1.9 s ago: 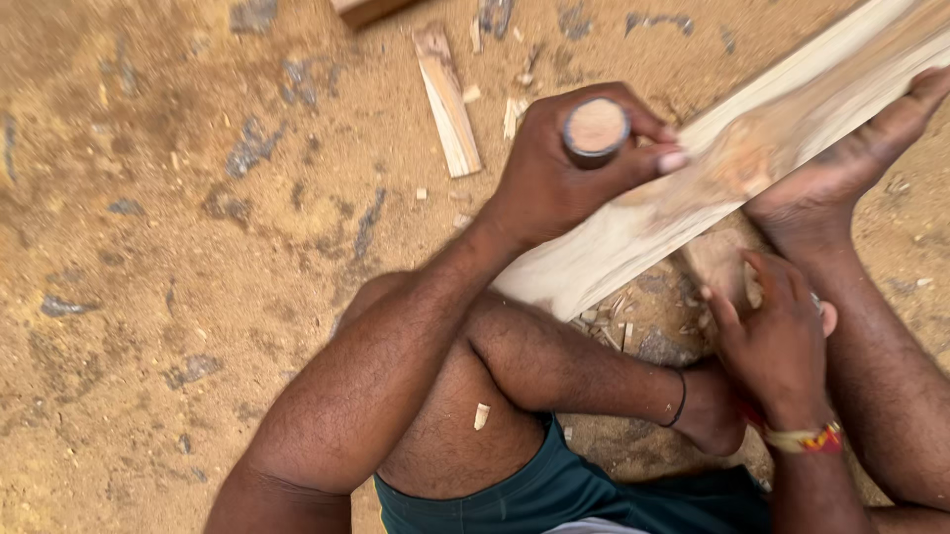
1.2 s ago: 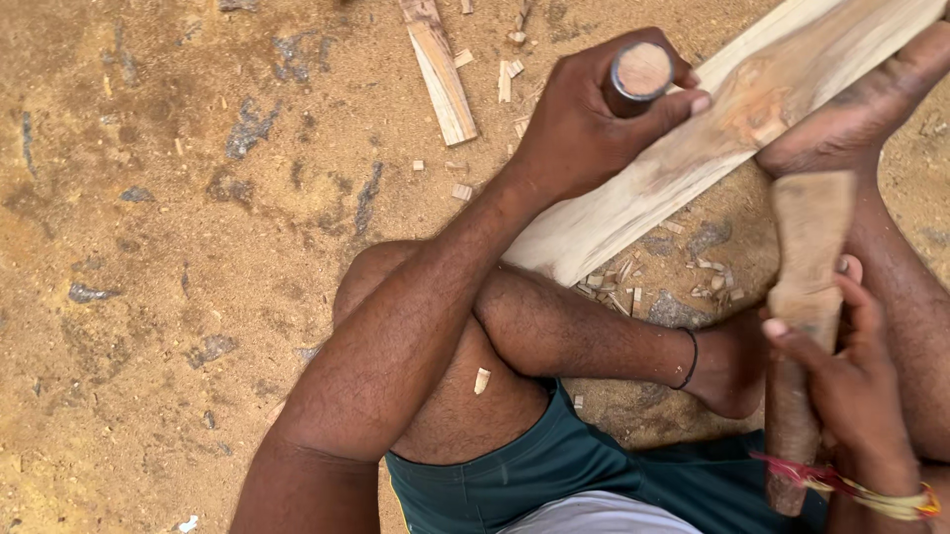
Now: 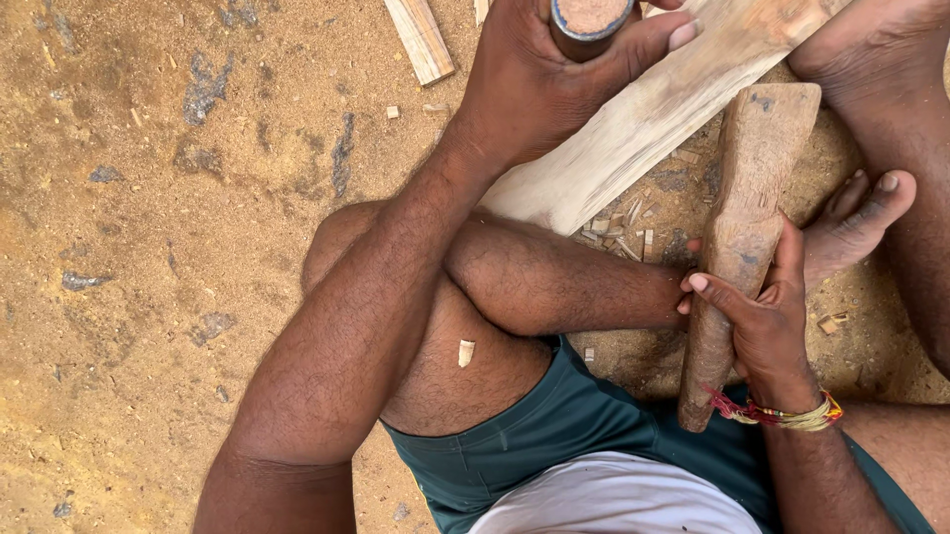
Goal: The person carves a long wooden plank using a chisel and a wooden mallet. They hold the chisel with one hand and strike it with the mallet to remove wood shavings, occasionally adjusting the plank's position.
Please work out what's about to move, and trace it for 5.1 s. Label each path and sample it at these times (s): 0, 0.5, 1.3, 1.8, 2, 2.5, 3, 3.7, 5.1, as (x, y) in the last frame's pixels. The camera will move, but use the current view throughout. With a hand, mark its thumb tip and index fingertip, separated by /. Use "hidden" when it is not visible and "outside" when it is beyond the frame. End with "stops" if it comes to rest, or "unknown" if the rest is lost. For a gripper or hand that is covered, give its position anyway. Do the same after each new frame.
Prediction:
wooden-handled chisel: (589, 22) (591, 25) (589, 45) (598, 54) (590, 68) (582, 58) (628, 30) outside (642, 56)
wooden mallet: (744, 240) (862, 203) (936, 123) outside (784, 59) (870, 127) (842, 132) outside (821, 30)
left hand: (674, 35)/(660, 8) (675, 47)/(656, 12) (672, 76)/(651, 52) (670, 83)/(653, 63) (656, 88)/(639, 64) (670, 78)/(653, 64) (710, 64)/(693, 38) (719, 35)/(703, 10) (707, 74)/(699, 35)
right hand: (695, 276)/(753, 209) (781, 265)/(865, 192) (752, 204)/(940, 4) (804, 178)/(845, 90) (805, 196)/(916, 29) (775, 241)/outside (766, 237)/(930, 105) (841, 209)/outside (851, 117)/(877, 79)

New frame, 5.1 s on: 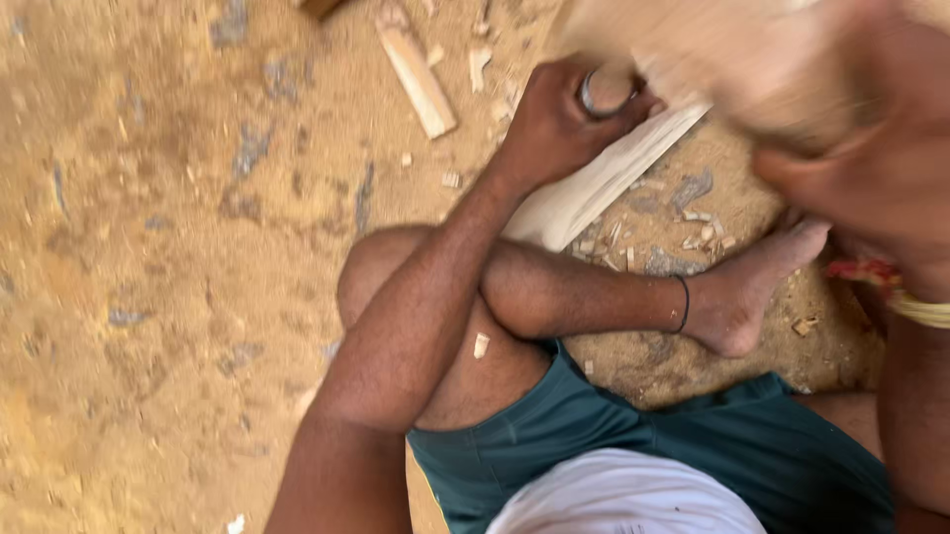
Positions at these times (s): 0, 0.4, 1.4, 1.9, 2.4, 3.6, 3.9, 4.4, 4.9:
wooden-handled chisel: (606, 93) (598, 111) (583, 44) (615, 60) (603, 106) (549, 26) (625, 45) (623, 54) (638, 57)
wooden mallet: (750, 67) (676, 83) (745, 104) (812, 114) (700, 80) (712, 105) (681, 120) (660, 133) (660, 133)
left hand: (659, 103)/(649, 75) (644, 119)/(628, 77) (644, 62)/(632, 40) (672, 82)/(656, 50) (662, 103)/(637, 68) (615, 33)/(604, 20) (676, 57)/(661, 42) (675, 75)/(653, 50) (688, 77)/(669, 23)
right hand: (786, 133)/(800, 101) (763, 169)/(804, 71) (723, 182)/(815, 67) (778, 174)/(769, 113) (741, 167)/(772, 57) (691, 187)/(785, 82) (696, 193)/(751, 117) (711, 160)/(756, 82) (766, 88)/(744, 102)

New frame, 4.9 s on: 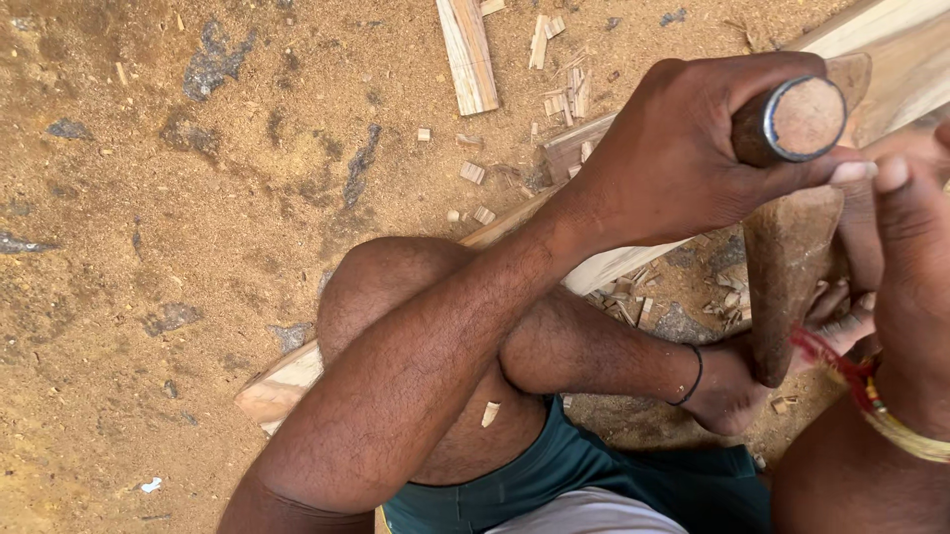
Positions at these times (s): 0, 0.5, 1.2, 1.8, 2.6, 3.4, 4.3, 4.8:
wooden-handled chisel: (790, 123) (748, 151) (706, 180) (715, 180) (735, 181) (704, 137) (727, 85) (726, 103)
wooden mallet: (791, 245) (791, 245) (791, 245) (791, 245) (791, 245) (786, 205) (787, 193) (828, 193)
left hand: (855, 175)/(842, 92) (790, 176)/(793, 110) (732, 200)/(732, 154) (730, 201)/(739, 163) (834, 204)/(790, 180) (804, 155)/(772, 152) (812, 113)/(771, 118) (813, 128)/(774, 129)
right hand: (897, 191)/(851, 189) (713, 108)/(711, 116) (540, 96)/(592, 117) (645, 79)/(665, 43) (760, 159)/(719, 119) (760, 253)/(818, 207) (722, 266)/(834, 199) (743, 256)/(851, 194)

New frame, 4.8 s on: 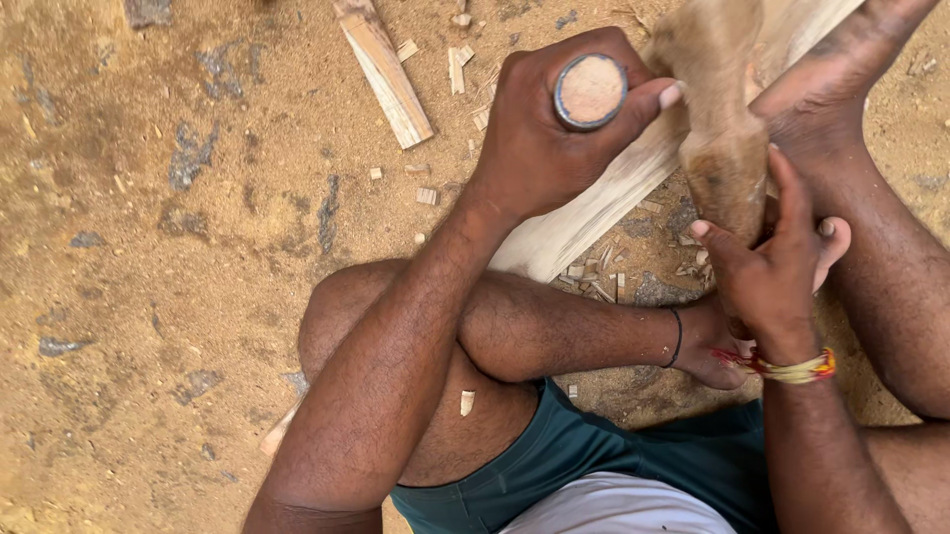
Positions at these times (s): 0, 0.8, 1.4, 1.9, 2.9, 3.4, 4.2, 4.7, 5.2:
wooden-handled chisel: (591, 92) (582, 128) (574, 85) (721, 110) (764, 134) (694, 108) (533, 51) (714, 181) (675, 193)
wooden mallet: (724, 148) (827, 56) (794, 102) (816, 218) (765, 102) stops
long wooden plank: (646, 160) (646, 160) (646, 160) (646, 160) (646, 160) (646, 160) (646, 160) (614, 122) (575, 21)
left hand: (667, 97)/(640, 105) (648, 130)/(629, 126) (643, 68)/(618, 41) (755, 161)/(761, 116) (790, 211)/(800, 135) (764, 181)/(783, 126) (584, 79)/(635, 69) (497, 221)/(472, 192) (469, 176)/(420, 122)
right hand: (689, 223)/(767, 144) (811, 177)/outside (789, 217)/(944, 62) (766, 242)/(840, 180) (704, 72)/(685, 71) (674, 114)/(661, 105) (635, 143)/(630, 136) (707, 243)/(713, 256) (680, 263)/(682, 264)

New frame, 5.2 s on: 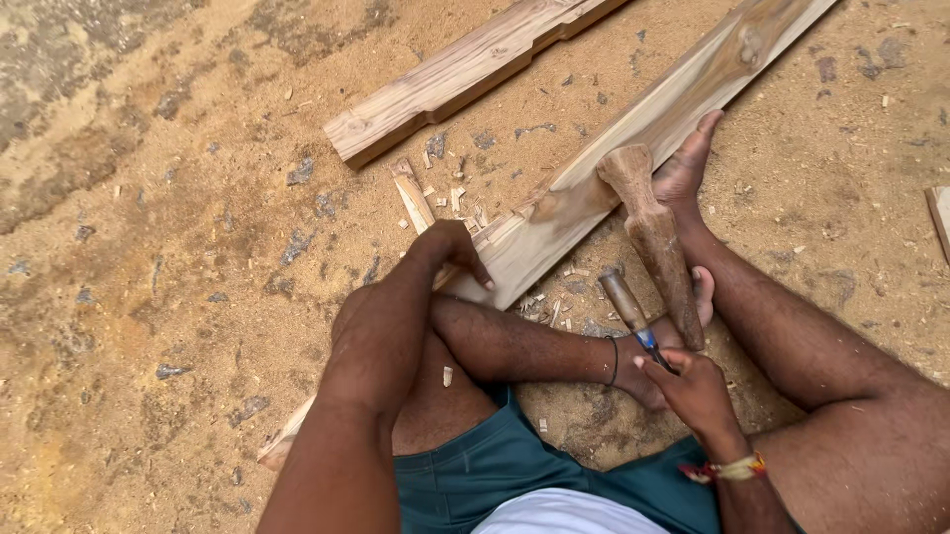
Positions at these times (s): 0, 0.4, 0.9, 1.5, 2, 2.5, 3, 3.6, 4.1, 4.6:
wooden-handled chisel: (631, 314) (630, 332) (616, 338) (571, 252) (497, 186) (488, 181) (499, 184) (490, 191) (473, 184) (482, 191)
wooden mallet: (653, 237) (653, 237) (653, 237) (653, 237) (669, 250) (669, 253) (846, 240) (824, 209) (668, 153) (698, 156)
long wooden plank: (557, 211) (571, 199) (565, 197) (641, 209) stops
left hand: (490, 291)/(464, 263) (485, 251)/(480, 242) (494, 207)/(477, 210) (587, 252)/(574, 214) (546, 191)/(532, 189) (531, 164)/(519, 161) (545, 174)/(531, 172) (536, 188)/(524, 193) (512, 166)/(500, 168) (525, 184)/(512, 191)
right hand: (641, 365)/(646, 372) (639, 378)/(644, 377) (630, 379)/(636, 375) (581, 315)/(595, 277) (653, 310)/(709, 266) (659, 321)/(702, 275) (774, 246)/(939, 191) (743, 197)/(901, 152) (696, 232)/(780, 164) (682, 217)/(779, 151)

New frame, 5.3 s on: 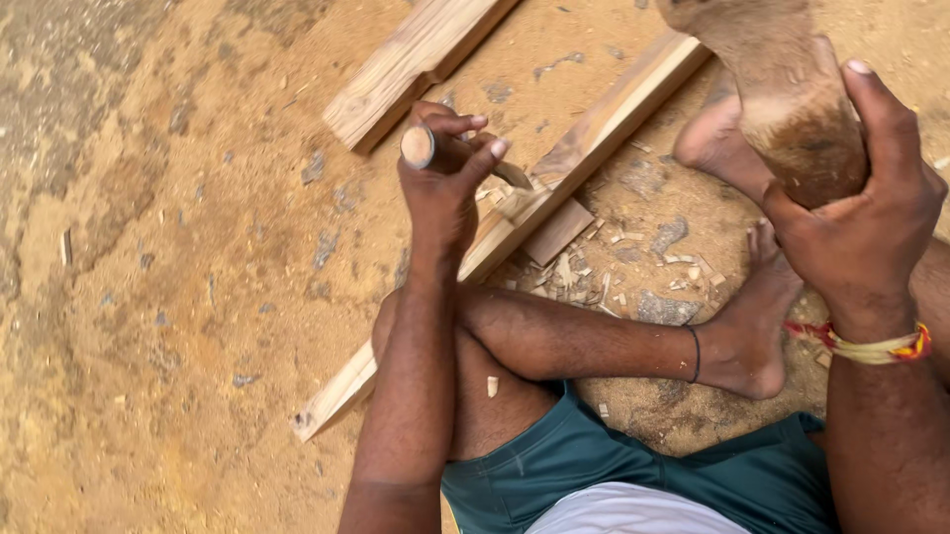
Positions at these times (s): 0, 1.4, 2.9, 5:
wooden-handled chisel: (457, 156) (515, 94) (426, 221) (450, 194)
wooden mallet: (787, 96) (869, 147) (662, 187) hidden
left hand: (502, 148)/(478, 130) (561, 98)/(553, 72) (437, 206)/(404, 174) (463, 179)/(456, 177)
right hand: (775, 159)/(851, 80) (642, 105)/(738, 11) (679, 293)/(708, 197) unknown

